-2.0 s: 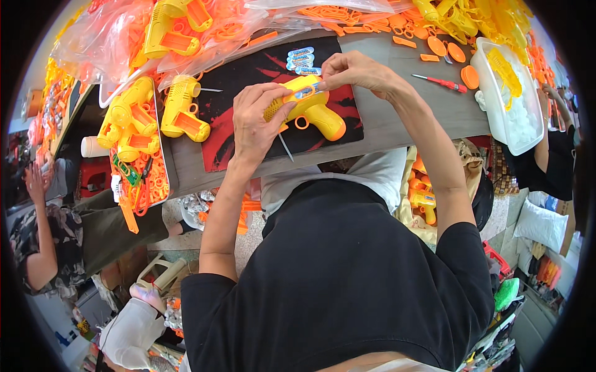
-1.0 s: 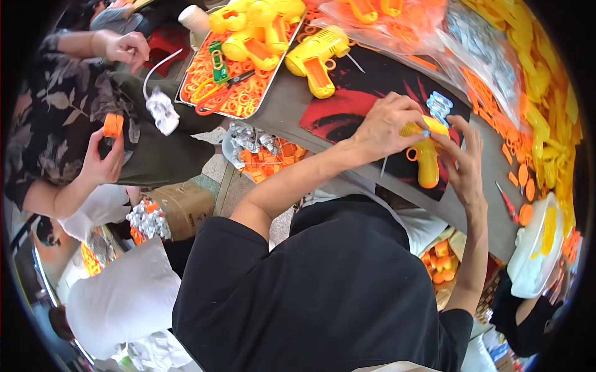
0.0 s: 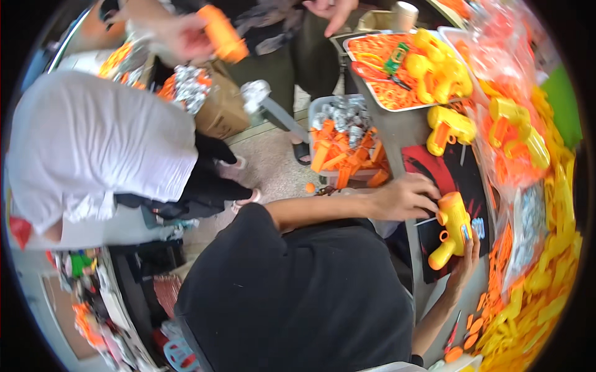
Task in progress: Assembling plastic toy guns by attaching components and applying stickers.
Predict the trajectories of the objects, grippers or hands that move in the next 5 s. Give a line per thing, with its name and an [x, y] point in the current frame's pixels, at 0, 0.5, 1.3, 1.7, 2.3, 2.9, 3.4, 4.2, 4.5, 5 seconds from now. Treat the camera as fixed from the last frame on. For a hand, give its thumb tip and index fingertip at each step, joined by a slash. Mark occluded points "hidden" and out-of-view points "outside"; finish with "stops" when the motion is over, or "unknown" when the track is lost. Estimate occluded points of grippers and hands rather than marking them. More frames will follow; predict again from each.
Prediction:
yellow toy gun: [453, 226] [464, 222] [458, 222] [458, 222] [457, 222] [457, 225] [458, 224] [460, 225] [462, 228] [472, 242]
orange battery holder with wired motor: hidden hidden hidden hidden hidden hidden hidden [242, 149] [257, 180] [313, 156]
left hand: [420, 215]/[429, 209] [204, 211]/[205, 210] [171, 213]/[160, 205] [175, 219]/[165, 210] [175, 220]/[166, 213] [215, 223]/[217, 226] [212, 206]/[203, 209] [252, 169]/[262, 167] [264, 182]/[264, 183] [317, 164]/[310, 166]
right hand: [473, 240]/[471, 227] [474, 235]/[475, 223] [476, 240]/[477, 225] [476, 241]/[476, 225] [476, 241]/[475, 226] [475, 243]/[474, 228] [472, 241]/[475, 226] [476, 242]/[476, 229] [479, 244]/[478, 229] [481, 259]/[486, 247]

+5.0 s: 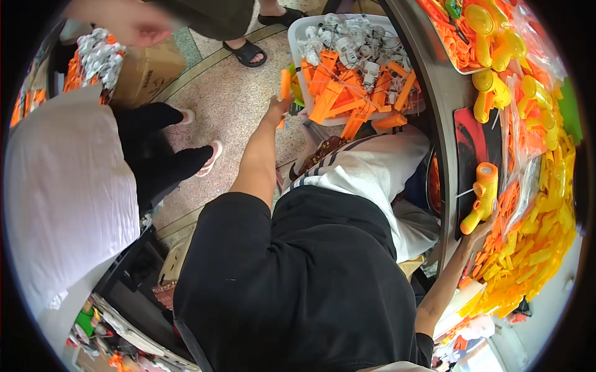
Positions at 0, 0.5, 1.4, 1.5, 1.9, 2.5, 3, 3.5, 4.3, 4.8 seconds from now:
yellow toy gun: [484, 195] [473, 184] [476, 197] [474, 194] [482, 207] [478, 202] [480, 214] [412, 282] hidden hidden
blue oval sticker: [492, 200] [492, 200] [480, 195] [478, 193] [486, 215] hidden hidden hidden hidden hidden
yellow toy gun: [490, 92] [490, 92] [490, 92] [490, 92] [490, 92] [490, 92] [490, 92] [490, 92] [490, 92] [498, 103]
left hand: [292, 98]/[282, 100] [233, 122]/[216, 117] [483, 200]/[483, 185] [482, 199]/[482, 185] [506, 186]/[507, 170] [471, 202]/[490, 186] [473, 205]/[481, 190] [412, 283]/[423, 276] [525, 100]/[531, 92] [501, 102]/[524, 87]
right hand: [494, 215]/[495, 201] [489, 207]/[487, 192] [486, 205]/[483, 192] [483, 201]/[481, 190] [485, 221]/[489, 204] [488, 220]/[490, 209] [472, 230]/[496, 229] [405, 285]/[411, 282] [443, 288]/[447, 294] [470, 263]/[472, 263]

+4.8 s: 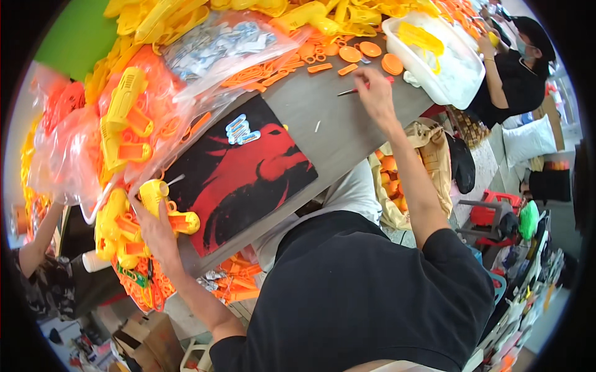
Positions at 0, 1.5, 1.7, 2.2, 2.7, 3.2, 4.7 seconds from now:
yellow toy gun: [162, 206] [215, 177] [216, 173] [251, 139] [247, 138] [273, 173] [217, 135]
orange muzzle ring: hidden [274, 144] [276, 141] [259, 113] [259, 116] [293, 170] [186, 130]
left hand: [159, 202]/[128, 194] [236, 182]/[201, 159] [238, 178]/[204, 154] [271, 152]/[244, 119] [264, 156]/[240, 112] [283, 188]/[282, 146] [237, 137]/[197, 124]
right hand: [356, 81]/[355, 74] [277, 150]/[267, 134] [278, 147]/[265, 126] [266, 125]/[246, 107] [262, 130]/[244, 107] [258, 140]/[249, 148] [241, 159]/[234, 120]

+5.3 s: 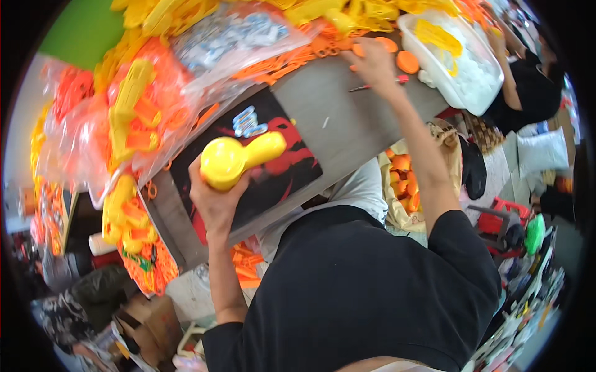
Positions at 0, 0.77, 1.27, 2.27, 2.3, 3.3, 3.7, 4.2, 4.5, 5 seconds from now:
yellow toy gun: [235, 158] [267, 144] [301, 180] [260, 171] stops
handful of orange caps: hidden hidden hidden hidden hidden hidden [202, 138] [195, 152] [196, 146] [195, 130]
oval orange cap: hidden hidden hidden hidden hidden hidden hidden [189, 171] [189, 171] [170, 178]
left hand: [248, 170]/[213, 152] [286, 153]/[252, 126] [302, 188]/[295, 155] [188, 126]/[174, 119] [185, 122]/[173, 117] [176, 135]/[166, 130] [215, 163]/[191, 153] [234, 179]/[232, 168] [203, 180]/[201, 172] [182, 178]/[167, 171]
right hand: [342, 54]/[348, 42] [268, 117]/[261, 114] [277, 155]/[274, 159] [317, 32]/[315, 34] [313, 33]/[312, 32] [203, 135]/[185, 139] [213, 138]/[191, 136] [230, 146]/[227, 144] [217, 146]/[214, 142] [196, 142]/[186, 137]

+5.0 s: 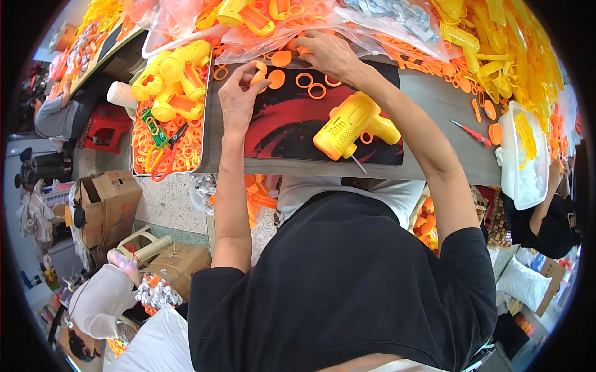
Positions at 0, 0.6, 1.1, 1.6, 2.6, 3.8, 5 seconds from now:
yellow toy gun: [352, 126] [352, 126] [364, 110] [367, 107] [349, 142] [322, 109] [362, 106]
orange muzzle ring: [326, 148] [326, 148] [334, 146] [353, 155] [335, 100] [329, 77] [364, 75]
oval orange cap: [259, 72] [332, 54] [424, 107] [417, 112] hidden [359, 139] [386, 165]
small orange ring: [317, 91] [317, 91] [317, 91] [317, 91] [317, 91] [379, 99] [376, 102]
left hand: [267, 81]/[255, 66] [336, 65]/[327, 45] [367, 115]/[349, 94] [371, 116]/[353, 89] [333, 133]/[322, 105] [340, 117]/[312, 70] [375, 105]/[352, 68]
right hand: [302, 61]/[296, 50] [343, 51]/[329, 50] [430, 95]/[417, 92] [414, 94]/[395, 81] [385, 144]/[385, 144] [376, 110]/[381, 87] [380, 99]/[387, 88]

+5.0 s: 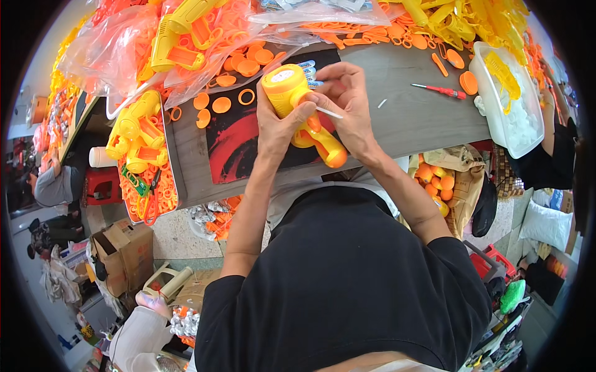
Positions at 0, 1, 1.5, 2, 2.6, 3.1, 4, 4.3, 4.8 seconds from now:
yellow toy gun: [295, 107] [293, 102] [297, 122] [301, 120] [323, 112] [317, 120] [311, 124] [312, 123] [273, 130]
orange muzzle ring: [283, 77] [293, 70] [328, 106] [332, 105] [355, 99] hidden hidden [345, 104] [302, 108]
round orange cap: hidden hidden hidden hidden hidden hidden [294, 119] [279, 126] hidden
oval orange cap: [336, 159] [304, 162] [285, 173] [289, 171] [308, 162] [321, 157] [320, 165] [305, 172] [273, 181]
small orange ring: [306, 99] [317, 120] [322, 129] [325, 127] [348, 120] hidden hidden [340, 128] [300, 132]
orange oblong trim piece: hidden hidden hidden hidden [401, 42] [316, 119] [314, 111] [303, 121] [262, 133]
blue oval sticker: [310, 84] [310, 84] [310, 84] [310, 84] [310, 84] [310, 84] [310, 84] [310, 84] [316, 72]
left hand: [309, 101]/[280, 71] [309, 100]/[287, 63] [282, 137]/[270, 109] [284, 131]/[276, 108] [304, 123]/[295, 98] [315, 121]/[307, 103] [311, 122]/[299, 102] [292, 126]/[289, 112] [254, 139]/[248, 125]
right hand: [312, 94]/[320, 78] [315, 139]/[305, 140] [374, 57]/[373, 52] [357, 34]/[350, 22] [399, 36]/[398, 35] [326, 107]/[325, 104] [314, 108]/[319, 106] [330, 82]/[331, 76] [322, 81]/[328, 79]

